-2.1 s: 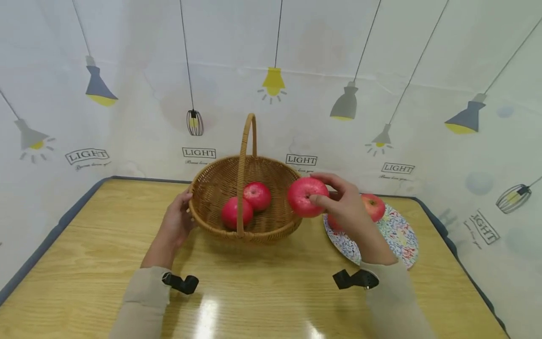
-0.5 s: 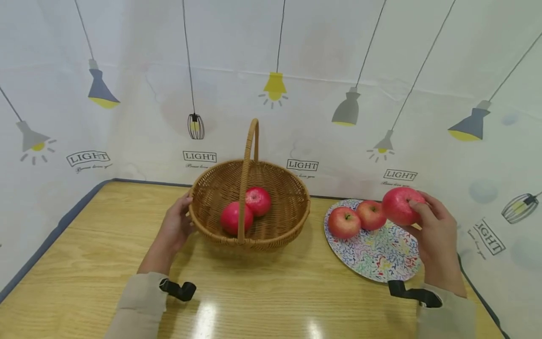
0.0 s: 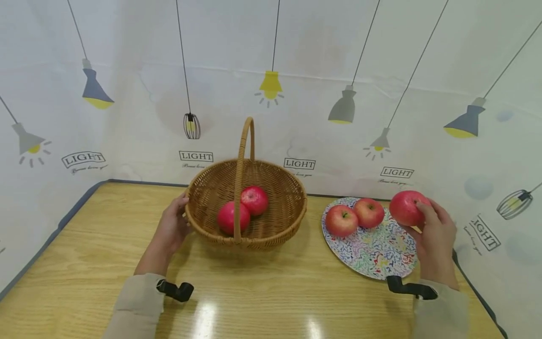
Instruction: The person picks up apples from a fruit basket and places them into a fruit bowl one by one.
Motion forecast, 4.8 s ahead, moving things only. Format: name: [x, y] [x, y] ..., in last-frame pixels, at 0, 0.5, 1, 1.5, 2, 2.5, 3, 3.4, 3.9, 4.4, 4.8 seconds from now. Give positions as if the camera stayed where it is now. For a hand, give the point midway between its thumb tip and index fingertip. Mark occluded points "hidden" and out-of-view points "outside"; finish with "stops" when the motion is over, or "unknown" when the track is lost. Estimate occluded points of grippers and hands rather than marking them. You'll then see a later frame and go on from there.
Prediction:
red apple: [409, 208] [407, 215] [400, 220] stops
right hand: [414, 195] [412, 203] [407, 208] [403, 210] [404, 211] [403, 212] [403, 212] [403, 212] [406, 205] [398, 192] [352, 188]

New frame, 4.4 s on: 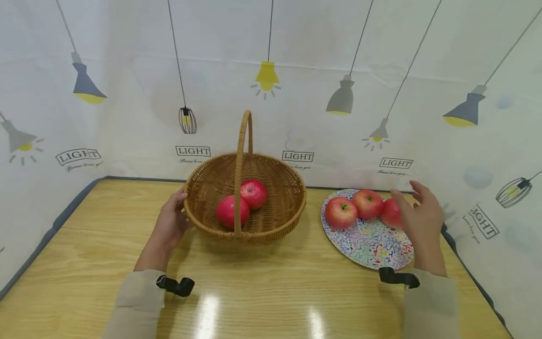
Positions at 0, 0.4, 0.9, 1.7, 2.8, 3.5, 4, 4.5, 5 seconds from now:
red apple: [253, 195] [253, 195] [253, 195] [253, 195] [256, 194] [257, 196] [258, 197] [264, 189] [272, 181]
right hand: [397, 183] [351, 180] [300, 181] [260, 186] [254, 193] [256, 196] [258, 199] [261, 190] [269, 182]

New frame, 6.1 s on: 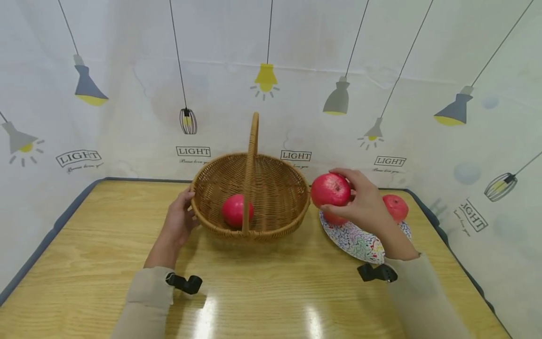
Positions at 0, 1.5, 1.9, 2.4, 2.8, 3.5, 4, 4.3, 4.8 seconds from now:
red apple: [330, 191] [352, 215] [355, 221] [366, 225] stops
right hand: [324, 188] [343, 211] [347, 215] [354, 220] [357, 220] [360, 219] [361, 218] [362, 216] [370, 208]

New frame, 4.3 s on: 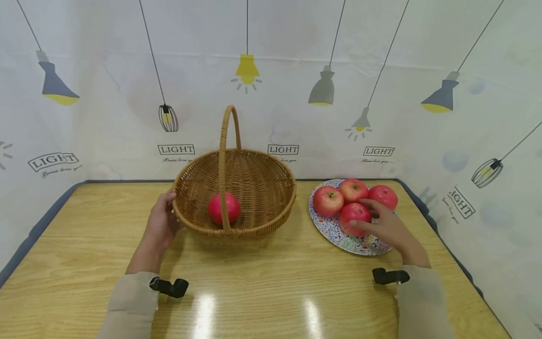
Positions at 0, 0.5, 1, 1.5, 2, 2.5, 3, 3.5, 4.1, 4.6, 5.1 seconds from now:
red apple: [224, 209] [224, 209] [224, 209] [224, 209] [224, 209] [224, 209] [224, 209] [224, 210] [226, 211] [241, 200] [264, 189]
right hand: [352, 209] [358, 201] [336, 198] [298, 196] [251, 195] [230, 203] [222, 207] [223, 208] [226, 206] [241, 200] [262, 189]

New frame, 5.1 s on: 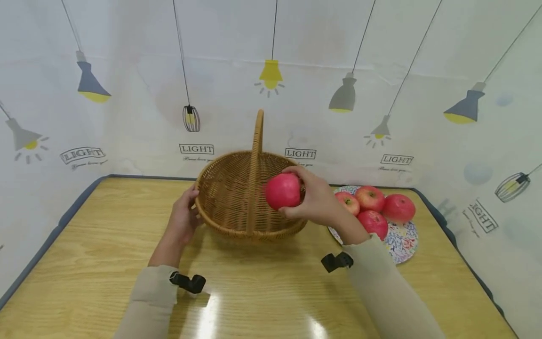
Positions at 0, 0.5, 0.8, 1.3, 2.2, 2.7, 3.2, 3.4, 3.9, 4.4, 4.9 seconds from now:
red apple: [283, 191] [316, 201] [340, 205] [373, 209] [410, 212] [407, 220] [404, 223] stops
right hand: [280, 191] [311, 198] [336, 201] [363, 201] [400, 207] [397, 215] [394, 219] stops

